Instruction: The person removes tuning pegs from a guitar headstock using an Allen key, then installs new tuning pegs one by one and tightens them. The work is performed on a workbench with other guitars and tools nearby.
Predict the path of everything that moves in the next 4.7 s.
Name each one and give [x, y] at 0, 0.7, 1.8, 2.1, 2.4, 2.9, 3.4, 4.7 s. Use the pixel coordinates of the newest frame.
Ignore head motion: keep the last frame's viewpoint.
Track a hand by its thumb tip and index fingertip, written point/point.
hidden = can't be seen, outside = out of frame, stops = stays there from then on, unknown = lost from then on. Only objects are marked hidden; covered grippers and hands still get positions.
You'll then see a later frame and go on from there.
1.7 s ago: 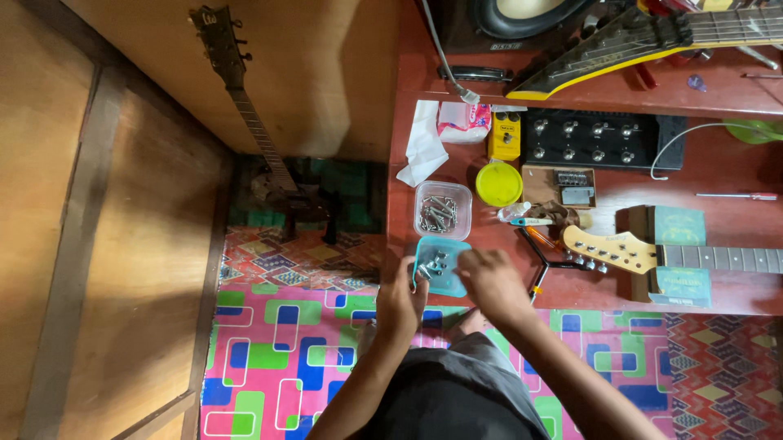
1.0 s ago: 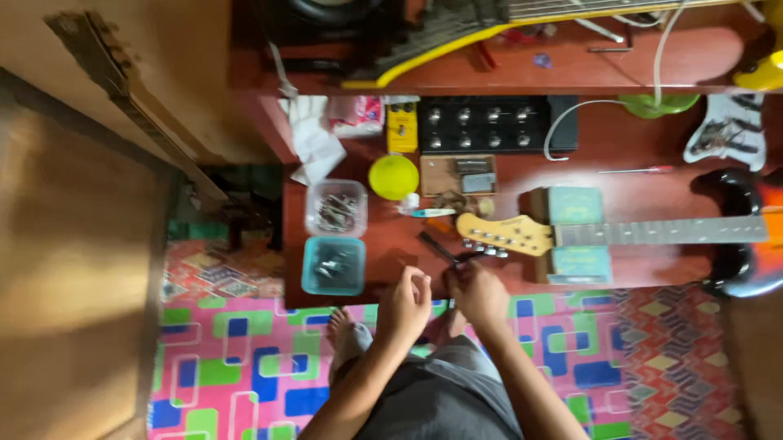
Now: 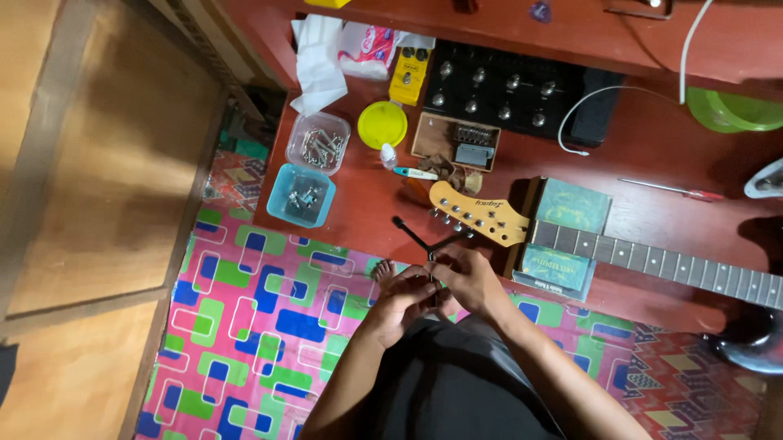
black Y-shaped socket wrench: [431, 251] [494, 201] [495, 219] [491, 218] [501, 213] [493, 209] [485, 197] [498, 213]
left hand: [442, 285]/[434, 279] [463, 224]/[474, 208] [479, 179]/[474, 184] [467, 186]/[480, 177] [496, 260]/[506, 225] [486, 234]/[492, 182] [484, 205]/[484, 189] [503, 205]/[486, 184]
right hand: [423, 271]/[424, 269] [481, 208]/[485, 209] [516, 236]/[527, 202] [551, 207]/[522, 216] [500, 157]/[499, 177] [512, 234]/[503, 234] [480, 255]/[476, 236] [489, 177]/[500, 189]

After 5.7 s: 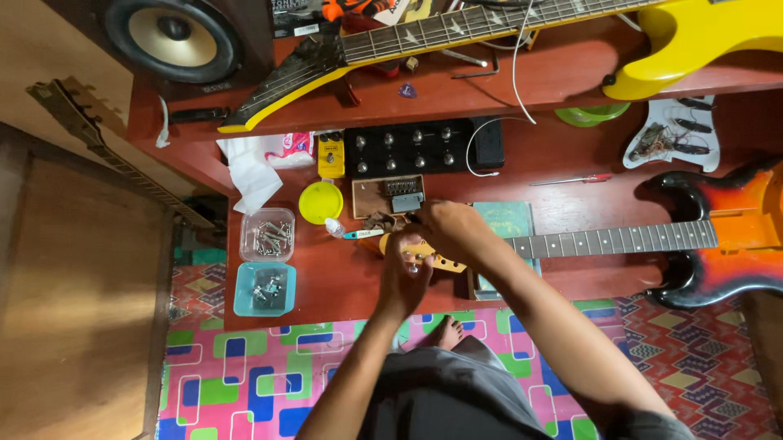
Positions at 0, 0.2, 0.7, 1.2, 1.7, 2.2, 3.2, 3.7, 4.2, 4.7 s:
black Y-shaped socket wrench: [417, 225] [419, 221] [377, 248] [356, 297] [362, 276] [367, 267] [362, 259] stops
left hand: [430, 256]/[416, 234] [445, 253]/[434, 242] [378, 255]/[379, 248] [355, 299]/[361, 302] [367, 277]/[353, 274] [372, 274]/[368, 274] [432, 263]/[430, 257] stops
right hand: [414, 227]/[428, 228] [416, 224]/[429, 230] [424, 214]/[429, 223] [416, 219]/[420, 230] [418, 230]/[433, 243] [464, 267]/[466, 281] [425, 272]/[425, 272] [424, 271]/[422, 270] [426, 272]/[426, 272] [424, 269]/[428, 273]

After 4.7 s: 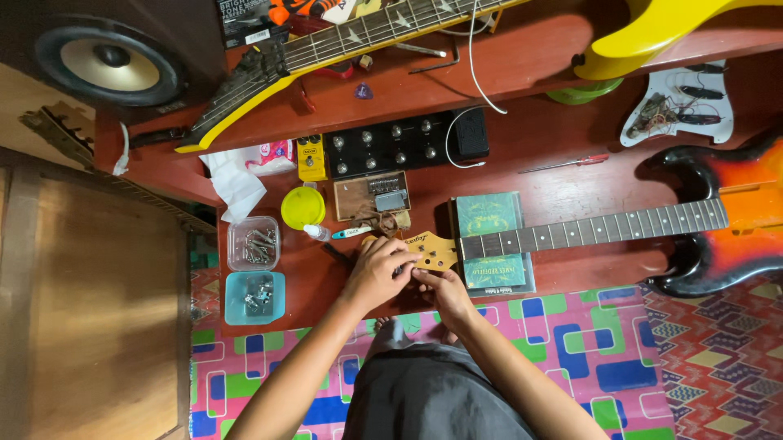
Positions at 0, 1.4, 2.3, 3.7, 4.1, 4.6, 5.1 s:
right hand: [409, 271]/[413, 274] [412, 274]/[417, 276] [412, 273]/[418, 278] [417, 273]/[428, 288] [416, 278]/[425, 279] [410, 273]/[423, 277] [415, 278]/[425, 283]

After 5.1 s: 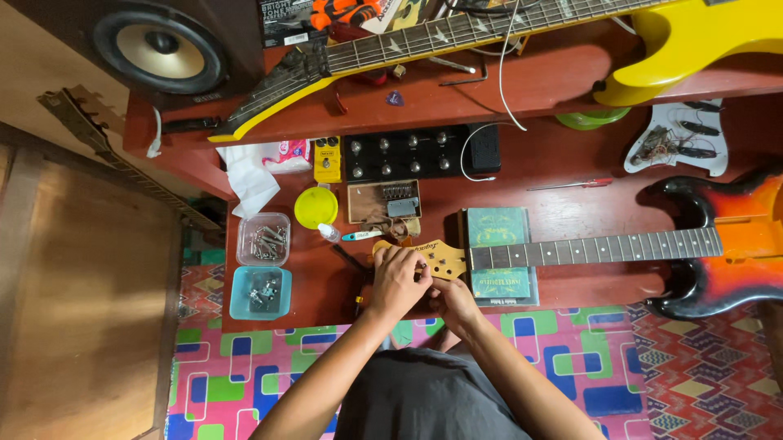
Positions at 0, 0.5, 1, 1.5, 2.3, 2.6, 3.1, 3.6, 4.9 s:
black Y-shaped socket wrench: [361, 266] [361, 266] [361, 266] [361, 266] [361, 266] [361, 266] [361, 266] [361, 266] [353, 308]
chrome tuning peg: hidden hidden [426, 303] [307, 291] [255, 287] [239, 279] [250, 287] hidden hidden
left hand: [426, 268]/[421, 266] [422, 262]/[424, 257] [409, 281]/[413, 274] [279, 324]/[272, 327] [247, 285]/[241, 288] [230, 286]/[231, 284] [217, 291]/[208, 281] [214, 302]/[213, 292] [331, 341]/[337, 337]
right hand: [423, 282]/[432, 288] [422, 282]/[423, 283] [416, 307]/[421, 310] [300, 301]/[302, 287] [259, 288]/[263, 284] [243, 281]/[242, 284] [251, 287]/[251, 285] [282, 290]/[287, 280] [325, 313]/[325, 329]

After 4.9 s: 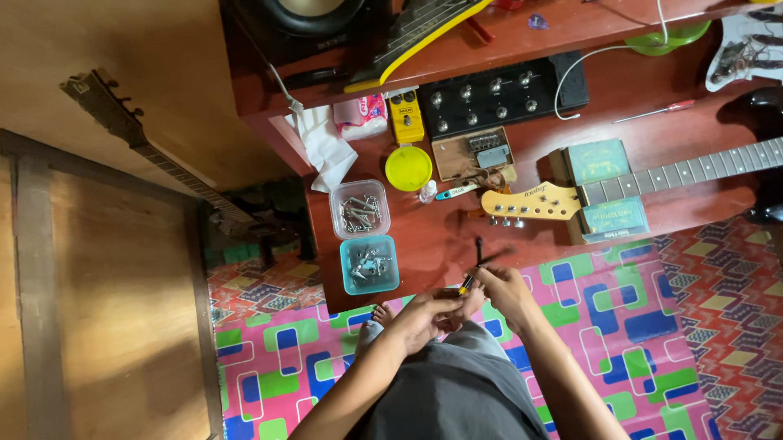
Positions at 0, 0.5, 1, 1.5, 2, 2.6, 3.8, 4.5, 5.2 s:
black Y-shaped socket wrench: [480, 265] [553, 235] [554, 191] [550, 194] [544, 195] [553, 179] [548, 190] [561, 189] [523, 173]
left hand: [466, 301]/[464, 297] [523, 256]/[528, 252] [541, 157]/[528, 142] [526, 147]/[520, 173] [546, 200]/[542, 205] [551, 168]/[549, 148] [555, 171]/[545, 159] [524, 161]/[551, 189] [541, 170]/[535, 190]
right hand: [468, 271]/[471, 287] [539, 245]/[536, 235] [550, 204]/[551, 202] [562, 209]/[560, 171] [558, 133]/[548, 159] [569, 183]/[571, 174] [530, 152]/[538, 168] [581, 163]/[576, 180] [607, 165]/[597, 154]

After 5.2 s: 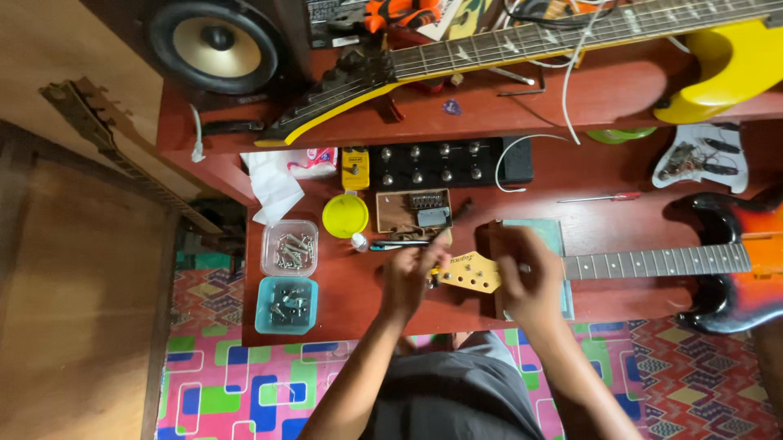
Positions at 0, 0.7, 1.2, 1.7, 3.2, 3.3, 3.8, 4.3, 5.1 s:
black Y-shaped socket wrench: [431, 243] [376, 300] [378, 286] [379, 283] stops
left hand: [446, 244]/[446, 261] [381, 302]/[391, 303] [385, 292]/[375, 294] [386, 291]/[375, 290] [450, 280]/[451, 277] stops
right hand: [498, 253]/[490, 240] [443, 283]/[455, 275] [452, 281]/[449, 267] [456, 252]/[444, 257] [438, 289]/[435, 293] [442, 290]/[439, 291] stops

